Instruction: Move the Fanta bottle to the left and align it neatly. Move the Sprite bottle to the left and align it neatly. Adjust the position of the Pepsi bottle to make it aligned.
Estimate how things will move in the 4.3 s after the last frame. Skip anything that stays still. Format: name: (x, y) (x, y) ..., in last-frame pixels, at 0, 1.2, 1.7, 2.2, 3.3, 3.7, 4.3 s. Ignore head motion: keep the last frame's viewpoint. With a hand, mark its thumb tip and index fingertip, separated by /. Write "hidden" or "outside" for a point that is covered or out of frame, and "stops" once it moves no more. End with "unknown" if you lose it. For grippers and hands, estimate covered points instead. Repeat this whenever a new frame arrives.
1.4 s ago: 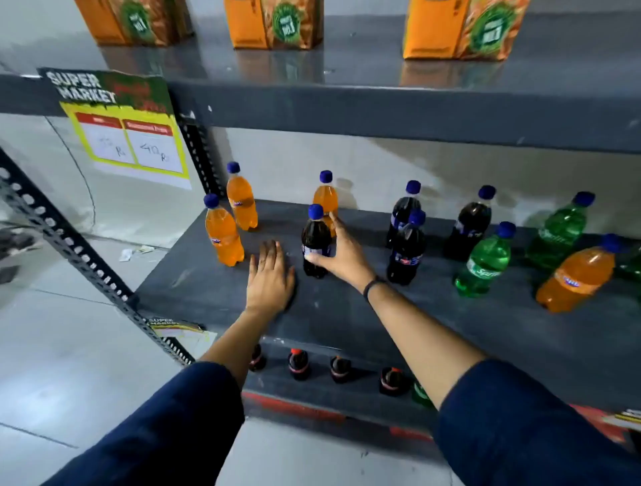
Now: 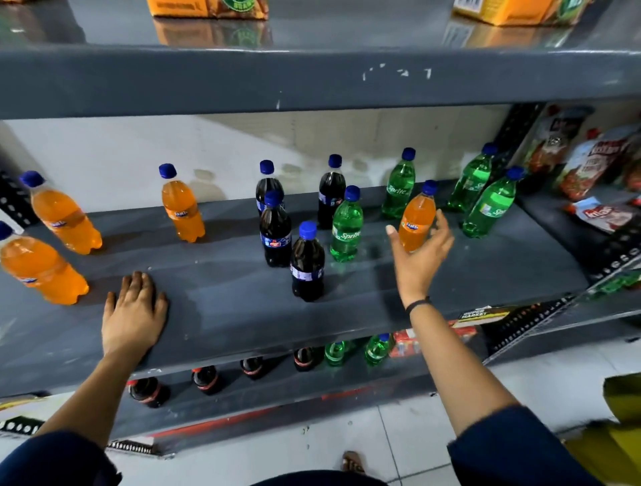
Pepsi bottle with blue cap: (307, 265) (307, 265) (307, 265) (307, 265) (307, 265) (307, 265) (349, 226)
orange Fanta bottle: (418, 219) (174, 242) (172, 246) stops
green Sprite bottle: (347, 226) (347, 226) (347, 226) (347, 226) (427, 220) stops
left hand: (159, 294)/(143, 275) (156, 294)/(141, 273) (153, 295)/(139, 275) (244, 291)/(232, 263) (254, 280)/(243, 261) stops
right hand: (387, 227)/(432, 215) (154, 262)/(178, 224) (165, 275)/(190, 230) (349, 274)/(359, 266) (410, 236)/(433, 214) (342, 290)/(367, 250) (332, 250)/(349, 228)

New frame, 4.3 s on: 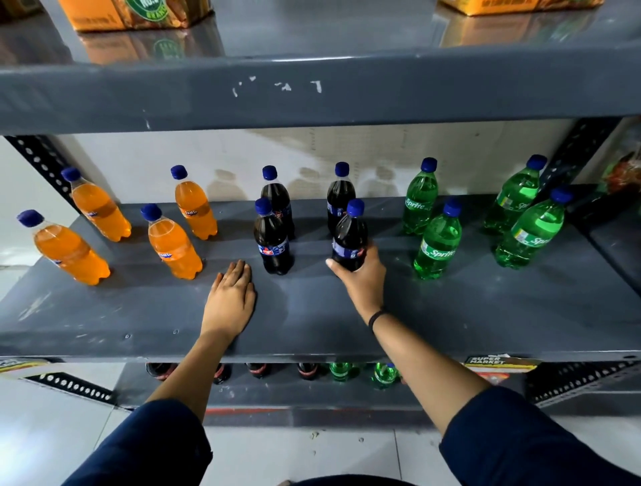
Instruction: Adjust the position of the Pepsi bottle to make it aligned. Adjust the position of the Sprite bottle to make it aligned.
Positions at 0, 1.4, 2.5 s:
left hand: (249, 284)/(244, 263) (288, 284)/(261, 276) (435, 272)/(410, 246)
right hand: (328, 263)/(351, 241) (358, 275)/(381, 262) (500, 258)/(540, 252)

